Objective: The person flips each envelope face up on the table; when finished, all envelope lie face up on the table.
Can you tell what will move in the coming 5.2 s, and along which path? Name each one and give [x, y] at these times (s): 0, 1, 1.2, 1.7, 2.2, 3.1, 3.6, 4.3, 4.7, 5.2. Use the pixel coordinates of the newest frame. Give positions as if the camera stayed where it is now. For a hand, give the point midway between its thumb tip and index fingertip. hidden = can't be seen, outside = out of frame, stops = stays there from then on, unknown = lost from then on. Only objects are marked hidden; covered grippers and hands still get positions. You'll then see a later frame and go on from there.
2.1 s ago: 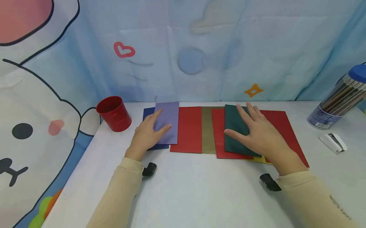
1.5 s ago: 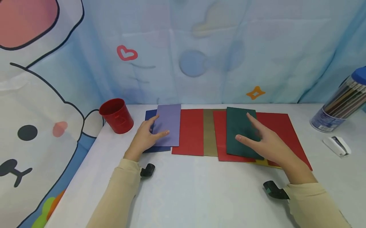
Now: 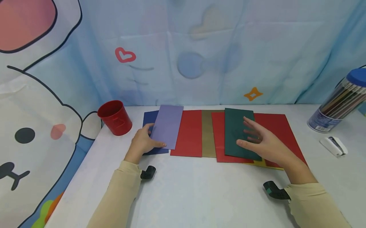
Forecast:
lavender envelope: [168, 127] [172, 127] [175, 128] [193, 133] [218, 148] [223, 164] [222, 169] [221, 170] [221, 170] [222, 165]
left hand: [170, 133] [178, 134] [179, 135] [194, 140] [215, 154] [221, 171] [219, 173] [218, 180] [218, 180] [217, 177]
right hand: [249, 129] [246, 132] [246, 133] [245, 134] [247, 131] [246, 141] [245, 144] [244, 147] stops

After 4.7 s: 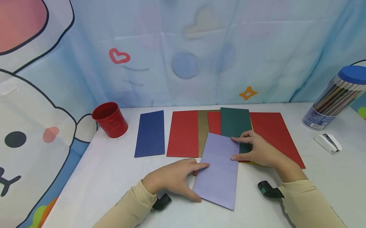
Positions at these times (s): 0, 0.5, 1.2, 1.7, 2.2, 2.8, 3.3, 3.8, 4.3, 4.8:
lavender envelope: [217, 170] [218, 165] [216, 151] [202, 128] [206, 136] [208, 148] [210, 162] [209, 178] [212, 191] [212, 192]
left hand: [215, 179] [213, 176] [208, 157] [187, 134] [189, 130] [194, 137] [196, 149] [196, 161] [198, 174] [197, 176]
right hand: [240, 146] [240, 146] [241, 143] [240, 136] [245, 126] [246, 131] [246, 146] [245, 163] [245, 172] [245, 174]

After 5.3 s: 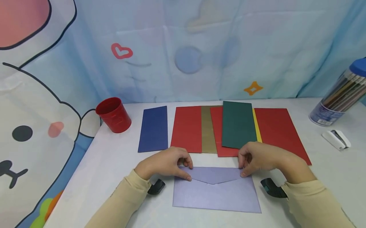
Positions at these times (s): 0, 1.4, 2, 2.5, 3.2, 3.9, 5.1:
red envelope: [187, 129] [187, 129] [187, 129] [187, 126] [197, 124] [216, 157] [217, 156]
left hand: [200, 173] [189, 144] [191, 147] [192, 142] [193, 138] [206, 163] [209, 163]

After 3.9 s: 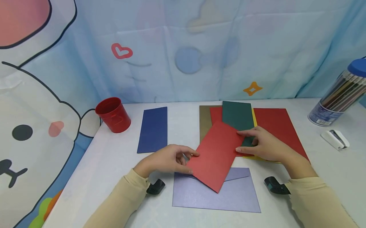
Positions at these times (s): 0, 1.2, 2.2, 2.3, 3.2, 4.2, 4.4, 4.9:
red envelope: [216, 156] [216, 154] [218, 143] [218, 144] [206, 126] [211, 155] [210, 160] [211, 176]
left hand: [206, 163] [209, 163] [207, 152] [207, 151] [183, 122] [192, 136] [192, 142] [193, 157]
right hand: [246, 141] [245, 142] [245, 141] [245, 141] [246, 124] [247, 139] [244, 146] [244, 161]

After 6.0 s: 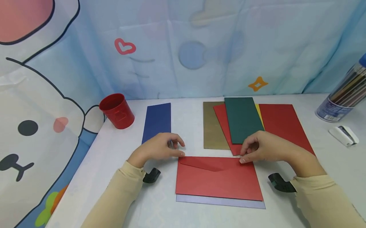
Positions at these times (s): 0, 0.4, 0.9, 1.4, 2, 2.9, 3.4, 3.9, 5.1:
dark blue envelope: [157, 123] [157, 123] [158, 125] [161, 124] [167, 123] [193, 126] [217, 145] [220, 150] [220, 152]
left hand: [193, 150] [171, 129] [166, 130] [165, 130] [168, 126] [191, 130] [213, 147] [216, 155] [217, 163]

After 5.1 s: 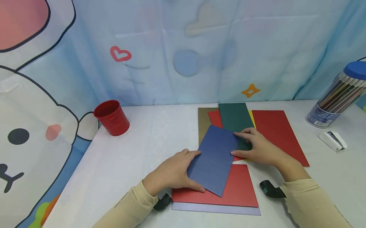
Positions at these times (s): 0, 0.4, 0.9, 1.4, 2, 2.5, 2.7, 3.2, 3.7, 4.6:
dark blue envelope: [213, 159] [212, 157] [213, 150] [209, 139] [204, 134] [208, 149] [208, 159] [213, 180] [214, 184] [214, 185]
left hand: [212, 168] [212, 166] [210, 161] [200, 137] [183, 123] [190, 133] [191, 142] [195, 163] [196, 167] [204, 155]

